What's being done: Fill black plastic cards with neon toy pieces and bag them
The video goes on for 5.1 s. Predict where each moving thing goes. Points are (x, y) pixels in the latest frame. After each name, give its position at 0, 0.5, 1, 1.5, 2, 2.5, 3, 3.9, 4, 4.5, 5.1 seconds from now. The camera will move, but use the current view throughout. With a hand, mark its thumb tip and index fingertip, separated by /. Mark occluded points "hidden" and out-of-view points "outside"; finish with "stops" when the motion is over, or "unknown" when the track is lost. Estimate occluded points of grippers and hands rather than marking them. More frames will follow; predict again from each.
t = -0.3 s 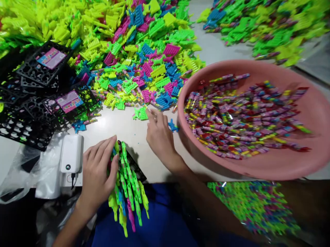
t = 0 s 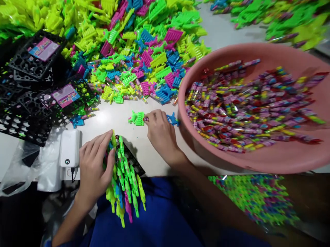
black plastic card filled with neon toys: (124, 173) (126, 168) (123, 163) (122, 171) (121, 169) (122, 172) (121, 170) (116, 153) (116, 151) (114, 149) (117, 153)
green toy comb with candy stick: (138, 119) (148, 146) (136, 158) hidden hidden hidden hidden hidden hidden hidden hidden
yellow toy comb with candy stick: hidden hidden hidden hidden hidden hidden hidden (151, 138) (146, 142) (132, 154) hidden
green toy comb with candy stick: (129, 78) (129, 78) (129, 78) (129, 78) (129, 78) (129, 78) (129, 78) (129, 78) (129, 78) (129, 78) (135, 112)
left hand: (112, 151)/(115, 132) (112, 150)/(117, 131) (114, 151)/(117, 132) (113, 152)/(116, 133) (111, 151)/(115, 134) (109, 151)/(115, 133) (108, 150)/(110, 131) (120, 148)/(122, 125) (120, 149)/(123, 126) (122, 148)/(125, 128) (127, 150)/(126, 129)
right hand: (149, 121)/(142, 119) (135, 149)/(134, 149) (136, 158)/(126, 155) (129, 146)/(121, 144) (118, 137)/(105, 133) (118, 139)/(104, 129) (137, 98)/(136, 84) (135, 142)/(135, 141) (134, 145)/(132, 142) (132, 152)/(128, 153) (149, 116)/(138, 104)

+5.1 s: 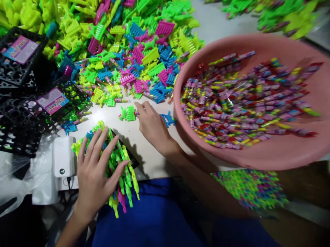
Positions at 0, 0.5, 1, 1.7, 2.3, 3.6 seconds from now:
black plastic card filled with neon toys: (112, 163) (112, 160) (111, 158) (109, 157) (108, 167) (112, 161)
green toy comb with candy stick: (129, 114) (148, 154) hidden hidden hidden hidden
pink toy comb with candy stick: (127, 78) (127, 78) (127, 78) (127, 78) (127, 78) (157, 169)
right hand: (144, 117)/(131, 105) (136, 157)/(133, 157) unknown

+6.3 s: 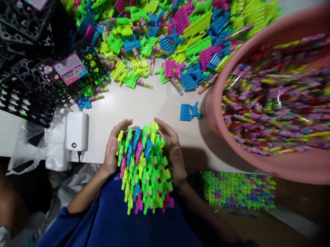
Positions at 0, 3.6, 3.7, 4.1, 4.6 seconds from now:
black plastic card filled with neon toys: (143, 167) (137, 152) (138, 150) (139, 145) (139, 146)
left hand: (113, 139)/(126, 123) (108, 129)/(120, 113) (110, 130)/(121, 114) (110, 126)/(119, 111) (103, 115)/(112, 98)
right hand: (175, 147)/(158, 122) (165, 134)/(153, 117) unknown

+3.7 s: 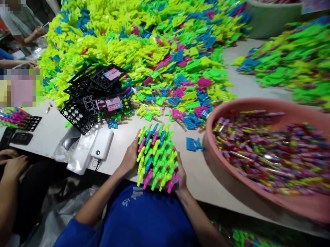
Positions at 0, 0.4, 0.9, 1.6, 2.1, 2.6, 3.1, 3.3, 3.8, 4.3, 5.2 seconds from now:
clear plastic bag: hidden hidden hidden hidden (75, 141) (79, 144) (132, 120) (154, 124) (179, 120) (169, 108) (179, 125)
left hand: (137, 139)/(144, 133) (136, 137)/(143, 131) (136, 126)/(142, 120) (112, 129)/(114, 126) (89, 156)/(88, 149) (82, 154)/(84, 153) (143, 114)/(139, 94) (155, 121)/(151, 102) (120, 98)/(115, 103) (163, 132)/(167, 107) (164, 141)/(175, 134)

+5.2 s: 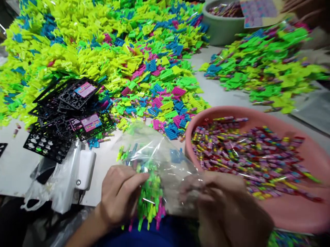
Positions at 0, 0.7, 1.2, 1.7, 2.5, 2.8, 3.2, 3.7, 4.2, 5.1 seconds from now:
black plastic card filled with neon toys: (145, 192) (145, 192) (145, 192) (145, 192) (142, 192) (147, 209) (148, 217) (149, 228) (154, 233) (154, 224)
clear plastic bag: (157, 165) (175, 157) (144, 144) (153, 150) (139, 133) (142, 144) (140, 148) (139, 152) (137, 154) (132, 158)
left hand: (143, 186)/(154, 179) (123, 163)/(130, 154) (109, 146)/(99, 138) (110, 148)/(107, 144) (120, 152)/(122, 148) (124, 165)/(127, 163) (120, 167)/(121, 169) (124, 172)/(120, 170) (123, 171)/(118, 168) (122, 182)/(122, 180)

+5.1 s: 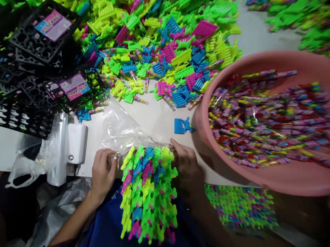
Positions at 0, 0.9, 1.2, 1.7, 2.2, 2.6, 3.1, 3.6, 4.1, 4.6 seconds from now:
clear plastic bag: (126, 130) (132, 128) (133, 128) (133, 131) (134, 130) (136, 130) (134, 146) (133, 145) (136, 138) (135, 134)
left hand: (116, 157)/(116, 154) (123, 155)/(131, 146) (124, 154)/(130, 149) (126, 160)/(131, 158) (129, 155)/(132, 154) (129, 159)/(133, 158) (117, 190)/(126, 189) unknown
right hand: (170, 159)/(168, 141) (174, 149)/(169, 149) (174, 151)/(174, 149) (178, 159)/(180, 160) (179, 157)/(178, 159) (178, 161)/(180, 161) (177, 189)/(175, 194) (173, 190)/(170, 193) (165, 165)/(163, 154) (164, 158)/(158, 154)

